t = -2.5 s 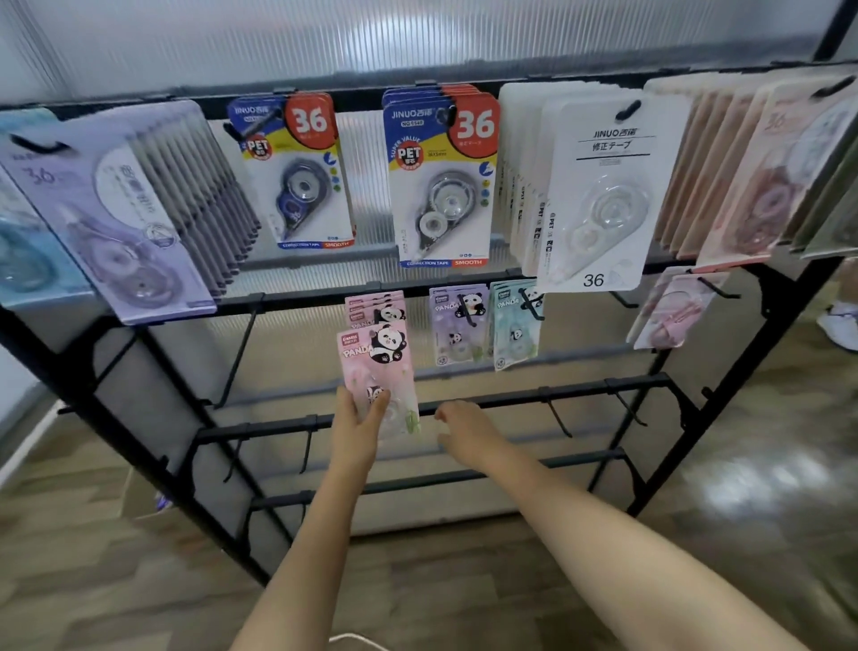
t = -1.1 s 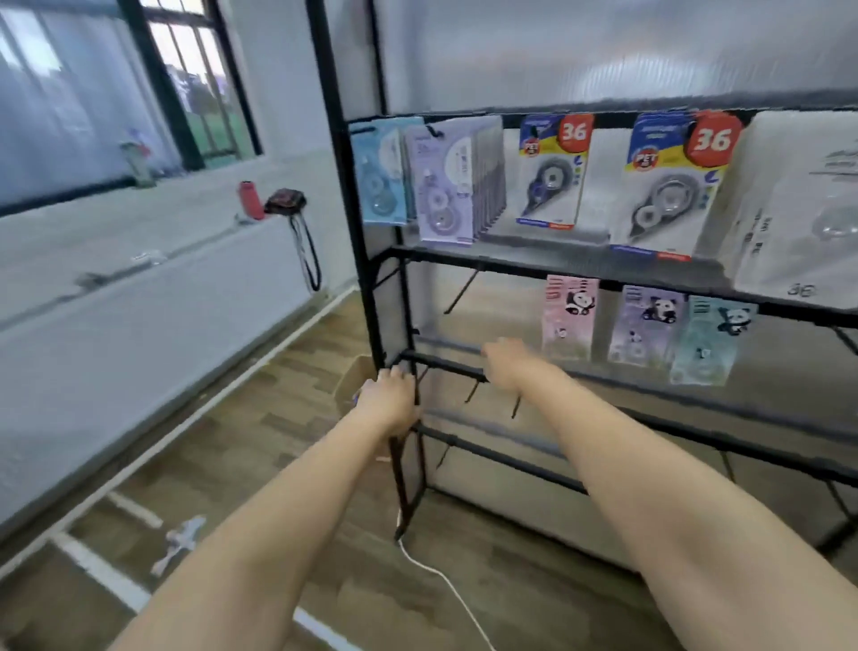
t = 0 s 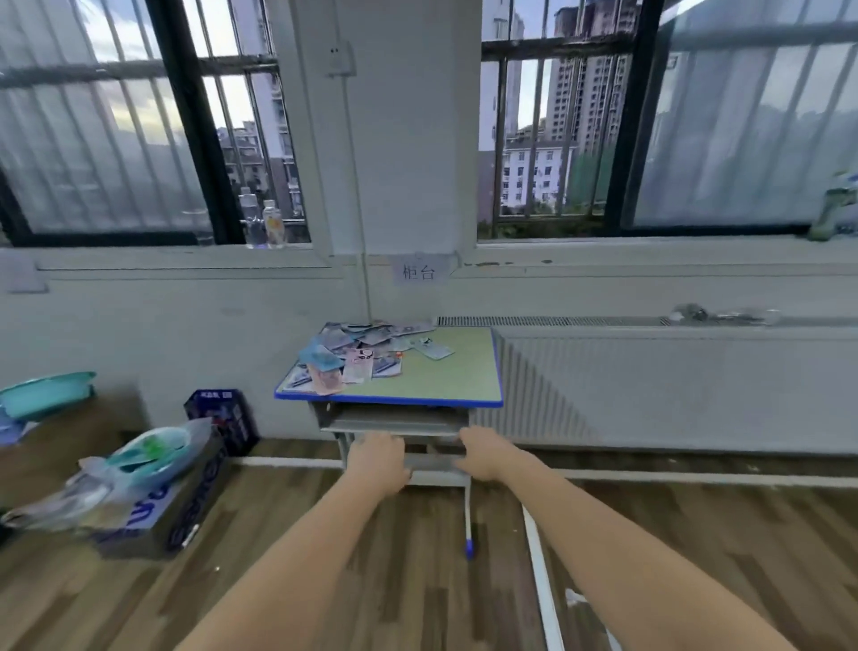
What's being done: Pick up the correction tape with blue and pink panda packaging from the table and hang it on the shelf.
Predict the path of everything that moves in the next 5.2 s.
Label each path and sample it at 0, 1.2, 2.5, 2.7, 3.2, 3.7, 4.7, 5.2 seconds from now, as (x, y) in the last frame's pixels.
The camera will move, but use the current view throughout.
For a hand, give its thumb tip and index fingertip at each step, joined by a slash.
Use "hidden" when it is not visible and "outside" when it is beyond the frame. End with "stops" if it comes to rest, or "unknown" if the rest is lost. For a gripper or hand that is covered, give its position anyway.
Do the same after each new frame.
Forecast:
light blue correction tape pack: (322, 360) (316, 338) (330, 323) (351, 312) (391, 286) (472, 307) hidden hidden
pink panda correction tape pack: (358, 366) (349, 345) (371, 324) (384, 312) (407, 293) (485, 323) hidden hidden
left hand: (410, 466)/(395, 451) (308, 353)/(302, 361) (321, 335)/(325, 338) (345, 324)/(349, 327) (397, 298)/(400, 307) (510, 322)/(512, 330) outside unknown
right hand: (453, 458)/(459, 441) (353, 364)/(373, 363) (387, 339)/(387, 342) (403, 333)/(396, 331) (438, 322)/(433, 319) (534, 388)/(530, 380) unknown

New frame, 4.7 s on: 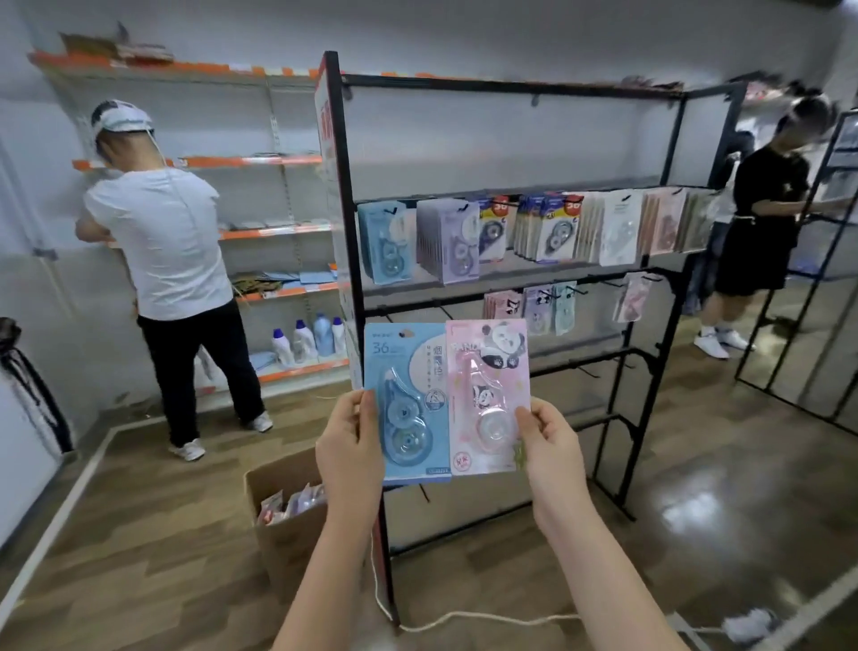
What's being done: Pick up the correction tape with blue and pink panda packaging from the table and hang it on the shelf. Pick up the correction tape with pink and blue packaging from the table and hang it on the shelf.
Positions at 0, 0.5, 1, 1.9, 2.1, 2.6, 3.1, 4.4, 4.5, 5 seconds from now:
light blue correction tape pack: (408, 401) (412, 268) (403, 244) (395, 246) (395, 245) (395, 245) (395, 245) (395, 245) (395, 245) hidden
pink panda correction tape pack: (488, 396) (465, 302) (445, 279) (467, 311) (491, 326) (558, 342) (528, 330) (510, 325) (510, 325) hidden
left hand: (368, 392)/(379, 397) (389, 264)/(391, 273) (374, 247)/(380, 251) (375, 259)/(372, 265) (398, 307)/(393, 315) (524, 337)/(515, 339) (518, 341)/(501, 340) (484, 391)/(471, 390) (469, 403)/(457, 402) outside
right hand: (519, 411)/(504, 407) (485, 309)/(478, 306) (461, 281)/(457, 282) (485, 315)/(479, 311) (510, 329)/(502, 329) (577, 346)/(569, 345) (543, 332)/(539, 332) (522, 383)/(520, 389) (501, 399)/(496, 405) (179, 565)/(149, 559)

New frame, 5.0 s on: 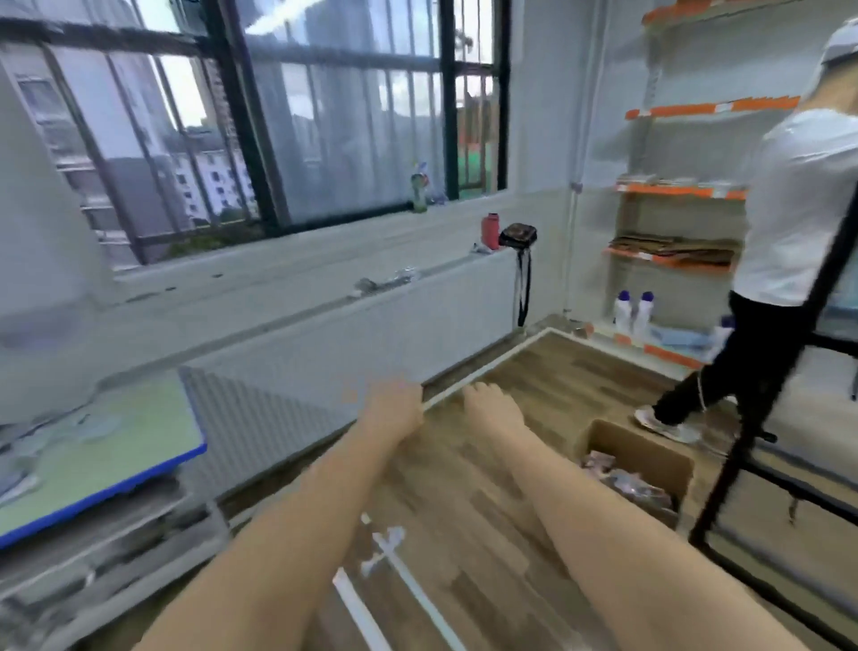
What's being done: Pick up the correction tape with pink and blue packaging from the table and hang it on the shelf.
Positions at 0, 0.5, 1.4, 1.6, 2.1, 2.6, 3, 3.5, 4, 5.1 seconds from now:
peach correction tape pack: hidden outside outside outside outside outside outside outside (173, 383) outside
blue and red 36 correction tape pack: hidden outside outside outside outside (1, 422) outside (57, 334) (298, 467) outside
left hand: (418, 407)/(410, 390) (41, 477)/(23, 467) outside outside outside outside outside (58, 332)/(89, 337) (302, 407)/(312, 404) outside
right hand: (472, 407)/(466, 392) (135, 442)/(131, 429) outside/(15, 467) outside/(37, 464) (10, 496)/(67, 483) (43, 438)/(55, 437) (36, 355)/(33, 346) (108, 359)/(138, 349) (330, 502)/(357, 483) outside

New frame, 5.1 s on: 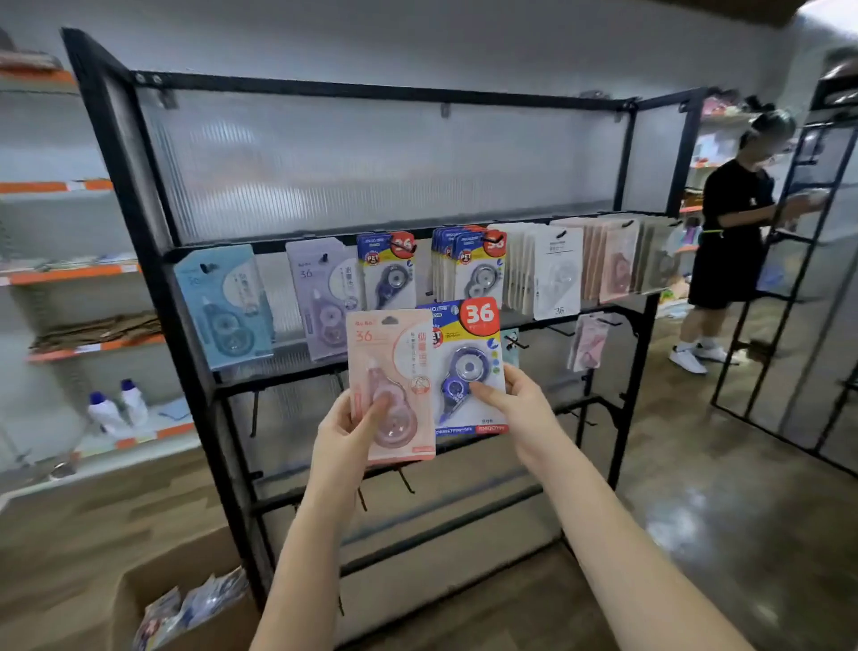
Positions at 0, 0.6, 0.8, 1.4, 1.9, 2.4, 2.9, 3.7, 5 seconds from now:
peach correction tape pack: (391, 385) (399, 328) (401, 326) (386, 340) (412, 367) (513, 385) (639, 366) (583, 358) (560, 340)
blue and red 36 correction tape pack: (465, 366) (433, 289) (430, 288) (394, 279) stops
left hand: (394, 394)/(393, 388) (406, 336)/(398, 330) (417, 327)/(400, 329) (393, 347)/(384, 338) (417, 373)/(410, 368) (513, 396)/(511, 387) (636, 379)/(633, 369) (587, 364)/(579, 359) (524, 454)/(501, 452)
right hand: (467, 386)/(470, 369) (440, 301)/(439, 288) (437, 298)/(435, 284) (402, 285)/(403, 294) (437, 372)/(433, 372) (554, 395)/(545, 384) (646, 371)/(639, 365) (609, 388)/(601, 383) (539, 436)/(527, 434)

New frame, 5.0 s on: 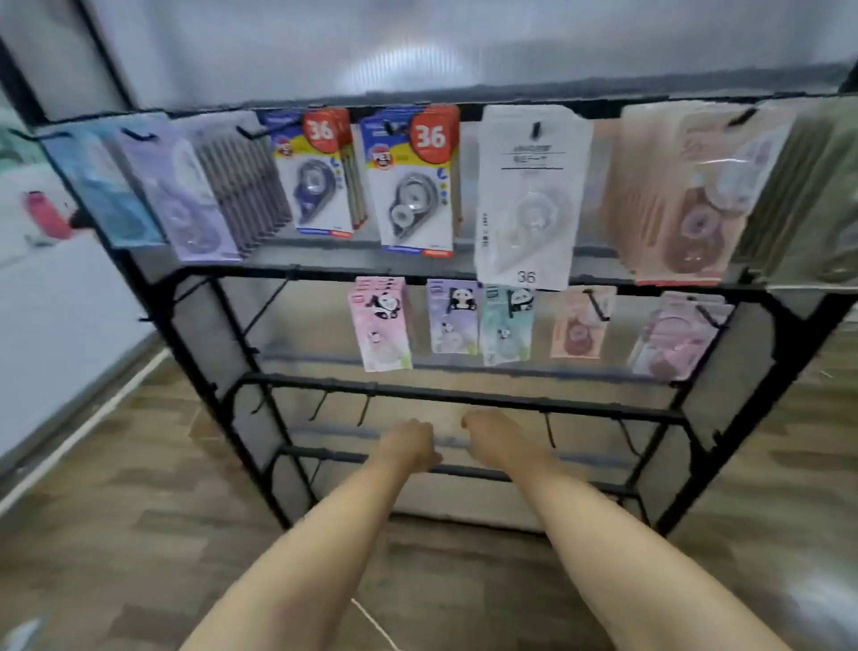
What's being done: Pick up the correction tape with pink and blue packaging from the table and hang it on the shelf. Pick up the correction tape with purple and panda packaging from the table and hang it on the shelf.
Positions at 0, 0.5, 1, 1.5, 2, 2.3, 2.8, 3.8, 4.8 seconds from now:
left hand: (440, 449)/(425, 433) outside unknown
right hand: (471, 438)/(467, 428) outside outside outside outside outside outside outside outside

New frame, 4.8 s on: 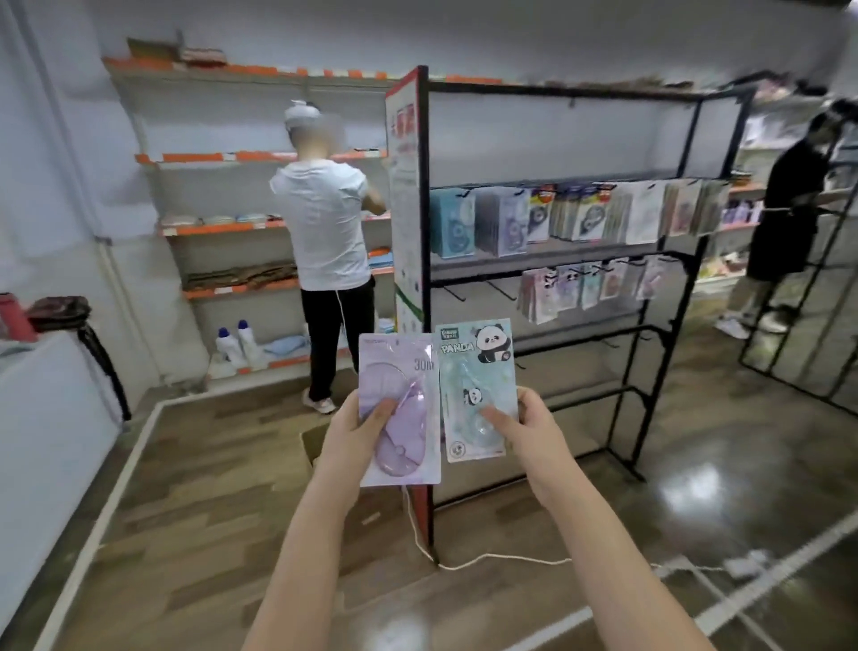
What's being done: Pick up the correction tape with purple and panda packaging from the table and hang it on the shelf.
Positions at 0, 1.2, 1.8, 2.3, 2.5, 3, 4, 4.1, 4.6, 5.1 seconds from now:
purple 30m correction tape pack: (399, 408) (632, 313) (606, 300) (606, 299) (606, 296) (629, 302) (664, 296) (651, 297) (581, 317) (516, 328)
teal panda correction tape pack: (477, 389) (672, 311) (631, 291) (607, 287) (598, 282) stops
left hand: (392, 398)/(394, 397) (629, 302)/(633, 306) (602, 296)/(606, 294) (603, 293)/(603, 292) (607, 288)/(599, 290) (629, 296)/(626, 296) (664, 290)/(660, 290) (652, 292)/(647, 292) (579, 310)/(579, 316) (513, 323)/(516, 327)
right hand: (479, 403)/(490, 392) (684, 316)/(678, 315) (639, 296)/(640, 297) (618, 294)/(615, 294) (607, 288)/(604, 291) (624, 305)/(618, 309) (668, 300)/(660, 302) (655, 302)/(643, 303) (592, 320)/(579, 320) (542, 342)/(531, 341)

